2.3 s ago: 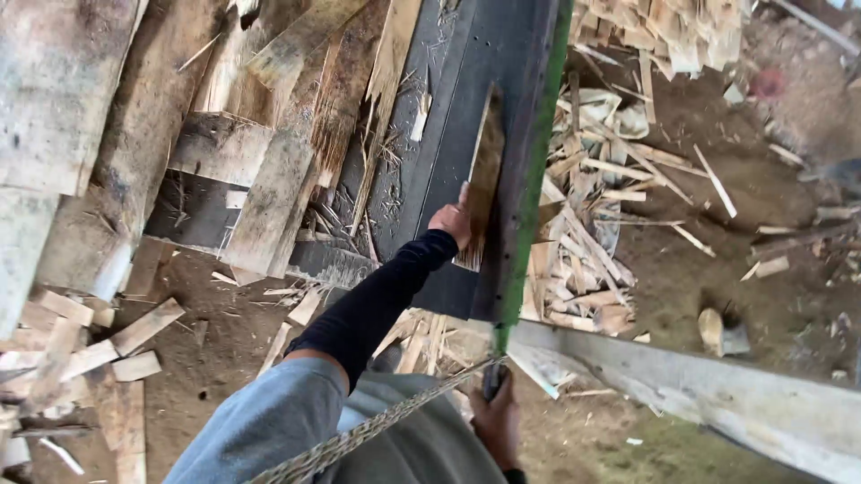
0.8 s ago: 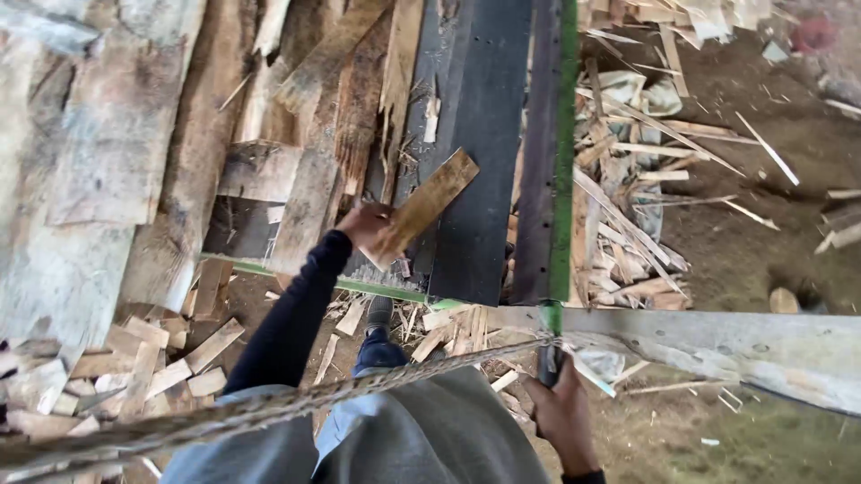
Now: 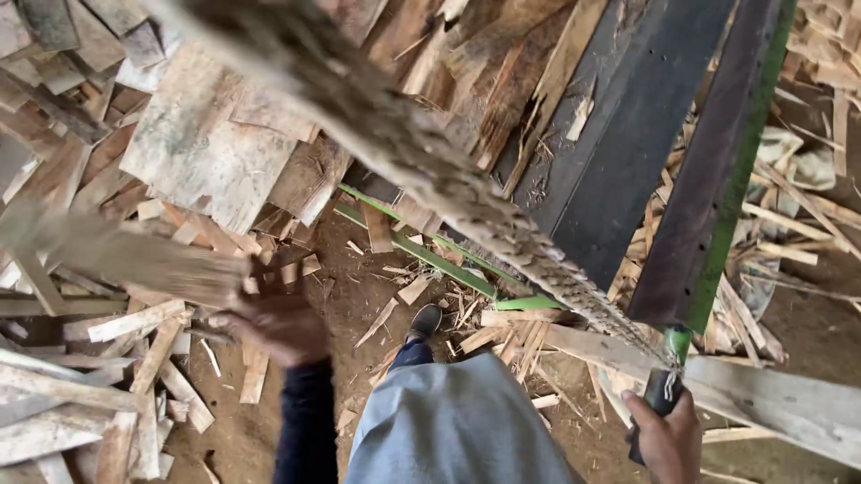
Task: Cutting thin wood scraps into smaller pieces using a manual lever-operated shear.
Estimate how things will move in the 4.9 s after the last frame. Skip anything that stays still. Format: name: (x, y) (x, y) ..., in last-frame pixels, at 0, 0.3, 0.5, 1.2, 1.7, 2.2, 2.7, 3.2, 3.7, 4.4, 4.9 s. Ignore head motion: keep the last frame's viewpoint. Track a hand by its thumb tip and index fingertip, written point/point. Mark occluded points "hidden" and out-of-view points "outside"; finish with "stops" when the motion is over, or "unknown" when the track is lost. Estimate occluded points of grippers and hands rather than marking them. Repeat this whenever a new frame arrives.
green shear lever with blade: (720, 155) (756, 203) (832, 230) outside outside (800, 150) (769, 140) (769, 131) (769, 131) (769, 131) (772, 174)
long pale wood strip: (562, 67) (562, 67) (562, 67) (562, 67) (562, 67) (562, 67) (562, 67) (615, 108) (593, 69) (369, 42) (433, 117)
long grey mottled wood strip: (510, 118) (510, 118) (510, 118) (518, 102) (581, 84) (571, 43) (513, 71) stops
left hand: (257, 292)/(287, 269) (448, 226)/(430, 191) (464, 212)/(441, 163) (422, 193)/(398, 164) (491, 206)/(494, 196) (445, 178)/(440, 172) (521, 192)/(507, 189) (538, 299)/(545, 290) (513, 245)/(514, 241) (441, 95)/(451, 90) (529, 170)/(527, 168)
right hand: (628, 397)/(652, 396) (625, 387)/(648, 381) (637, 387)/(661, 382) (639, 386)/(669, 377) (638, 395)/(668, 389) (633, 393)/(665, 385) (628, 395)/(661, 389) (580, 261)/(581, 254) (548, 253)/(566, 235) (576, 312)/(602, 298) (656, 389)/(674, 374)

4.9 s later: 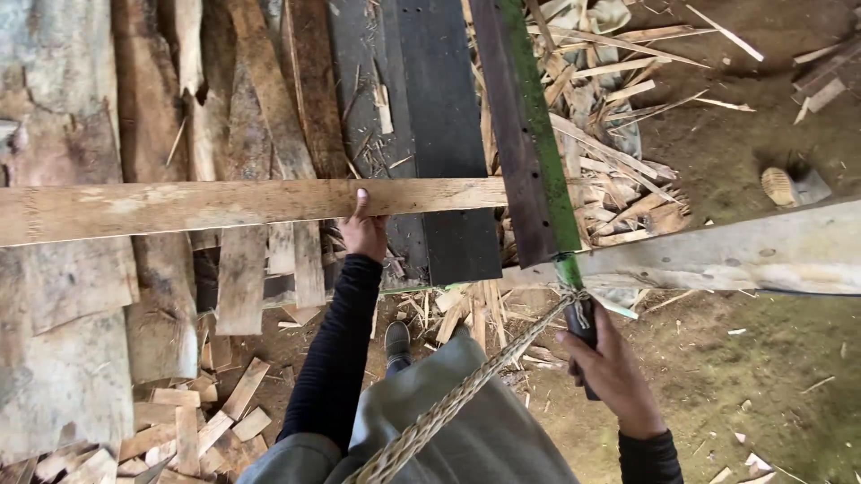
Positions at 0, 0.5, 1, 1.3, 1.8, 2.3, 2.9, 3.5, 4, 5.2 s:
green shear lever with blade: (517, 114) (518, 107) (509, 125) (507, 98) (491, 93) (503, 85) (510, 83) (515, 77) (499, 80) (475, 96)
long pale wood strip: (229, 204) (255, 211) (245, 205) (220, 246) (277, 218) (353, 203) (416, 169) (462, 124) (457, 98) (441, 106)
left hand: (355, 194)/(356, 189) (367, 188)/(372, 183) (373, 189)/(379, 188) (340, 169)/(351, 160) (258, 250)/(218, 229) (290, 255)/(309, 258) (442, 312)/(442, 300) (476, 267)/(453, 230) (474, 234)/(450, 197) (459, 224)/(436, 189)
right hand: (564, 331)/(574, 301) (552, 327)/(568, 308) (527, 329)/(541, 319) (550, 332)/(565, 327) (546, 328)/(562, 323) (552, 330)/(569, 325) (556, 322)/(575, 307) (558, 320)/(576, 301) (542, 317)/(569, 290) (525, 322)/(551, 287)

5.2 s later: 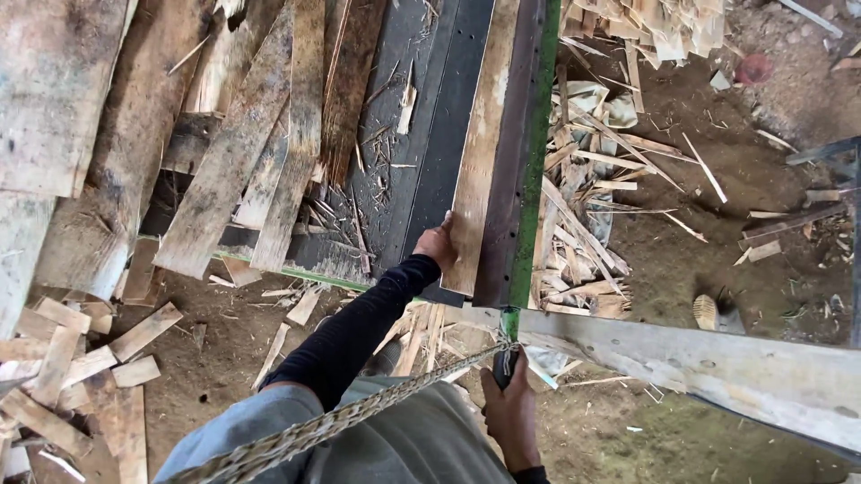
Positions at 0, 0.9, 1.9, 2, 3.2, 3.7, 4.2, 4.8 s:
green shear lever with blade: (527, 141) (527, 133) (549, 148) (556, 149) (539, 162) stops
long pale wood strip: (484, 134) (477, 139) (495, 133) (494, 135) (459, 191) (441, 171) (397, 165) (387, 160)
left hand: (453, 248)/(445, 207) (449, 248)/(445, 209) (467, 250)/(457, 204) (468, 248)/(457, 203) (403, 347)/(425, 325) (380, 298)/(404, 291) (369, 293)/(379, 297) (368, 294)/(383, 286)
right hand: (486, 368)/(520, 344) (500, 377)/(529, 355) (509, 378)/(526, 370) (520, 379)/(537, 372) (477, 353)/(462, 345) (470, 357)/(463, 361) (430, 378)/(425, 371) (391, 337)/(393, 334)

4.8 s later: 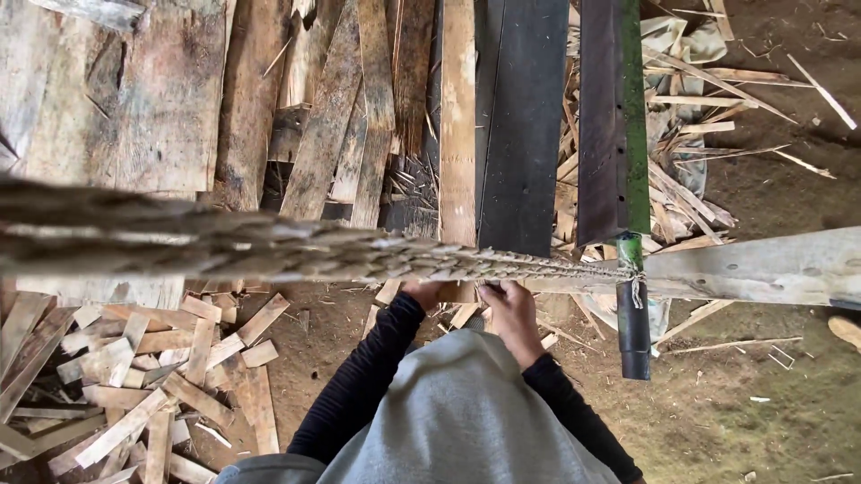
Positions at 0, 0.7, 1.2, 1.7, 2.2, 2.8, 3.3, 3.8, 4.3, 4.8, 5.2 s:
long pale wood strip: (457, 128) (462, 132) (462, 134) (468, 142) (473, 131) (449, 133) (248, 91) outside outside stops
narrow grey-brown wood strip: (375, 148) (375, 148) (375, 148) (375, 148) (375, 148) (375, 148) (375, 148) (375, 148) (375, 148) (385, 169) (414, 169)
left hand: (451, 261)/(462, 255) (455, 266)/(459, 254) (458, 274)/(460, 256) (457, 280)/(458, 261) (470, 296)/(468, 262) (437, 272)/(449, 272) (357, 291)/(341, 268) (212, 174)/(149, 157) (402, 218)/(379, 184) (403, 213)/(394, 193) (438, 301)/(437, 292)
right hand: (485, 288)/(486, 286) (496, 273)/(500, 265) (498, 266)/(495, 277) (494, 268)/(494, 269) (514, 282)/(513, 281) (530, 324)/(532, 315) (486, 300)/(482, 297) (469, 301)/(465, 298) (486, 295)/(482, 293) (479, 287)/(475, 282) (446, 269)/(441, 261)

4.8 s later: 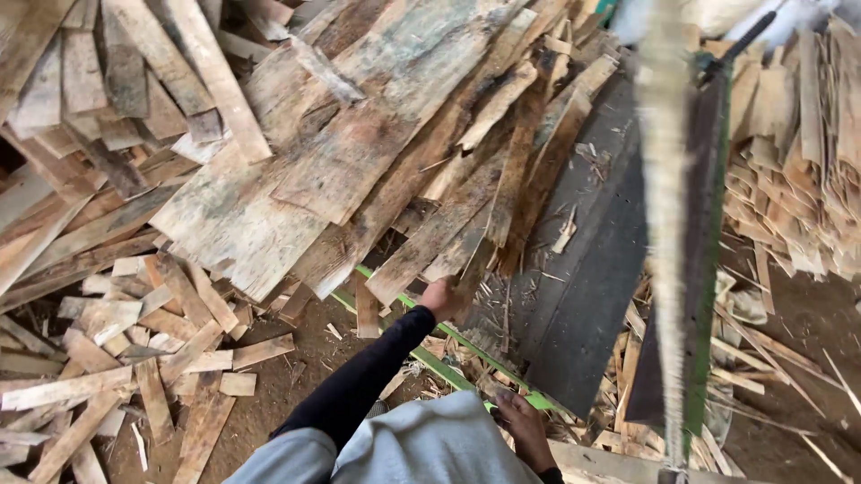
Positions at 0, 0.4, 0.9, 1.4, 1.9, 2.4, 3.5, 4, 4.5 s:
green shear lever with blade: (693, 249) (693, 249) (693, 249) (693, 249) (693, 249) (693, 249) (683, 301) (684, 286) (685, 271)
narrow grey-brown wood strip: (479, 258) (509, 268) (524, 270) (503, 282) (528, 297) stops
dark brown frayed wood slat: (549, 161) (549, 161) (549, 161) (592, 203) (643, 272) (536, 222) (512, 264) (470, 269) (279, 24)
orange-brown slat with pale tip: hidden hidden hidden (561, 188) (565, 215) stops
left hand: (463, 300)/(460, 280) (464, 390)/(465, 382) (454, 381)/(455, 370) (442, 392)/(432, 384) (548, 289)/(542, 304) (544, 277)/(545, 265) (524, 289)/(522, 285) (480, 297)/(468, 280) (361, 189)/(366, 172)
right hand: (500, 397)/(495, 392) (480, 365)/(476, 357) (508, 302)/(536, 293) (532, 309)/(540, 310) (581, 418)/(579, 408) outside/(672, 471) (597, 480)/(610, 480) unknown

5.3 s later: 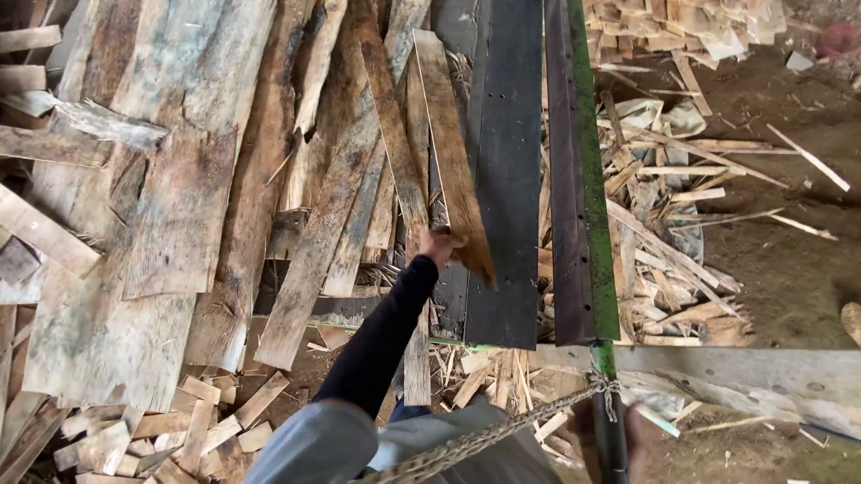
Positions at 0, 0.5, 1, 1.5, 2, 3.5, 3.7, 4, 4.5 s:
green shear lever with blade: (576, 164) (576, 164) (576, 164) (587, 192) (567, 196) (581, 178) stops
orange-brown slat with pale tip: (452, 155) (486, 244) (359, 195) (361, 231) (370, 231) (395, 299) (294, 369) (203, 297) (489, 219)
left hand: (466, 242)/(460, 234) (488, 281)/(487, 276) (419, 232)/(420, 227) (406, 247)/(404, 242) (407, 248)/(407, 245) (365, 328)/(385, 304) (252, 356)/(298, 346) (132, 298)/(200, 302) (480, 332)/(482, 331)
right hand: (611, 396)/(580, 390) (536, 381)/(534, 365) (606, 349)/(602, 340) (595, 417)/(617, 386) (552, 398)/(571, 378) (501, 403)/(519, 365) (456, 310)/(495, 265) (441, 289)/(445, 280) (503, 311)/(519, 297)

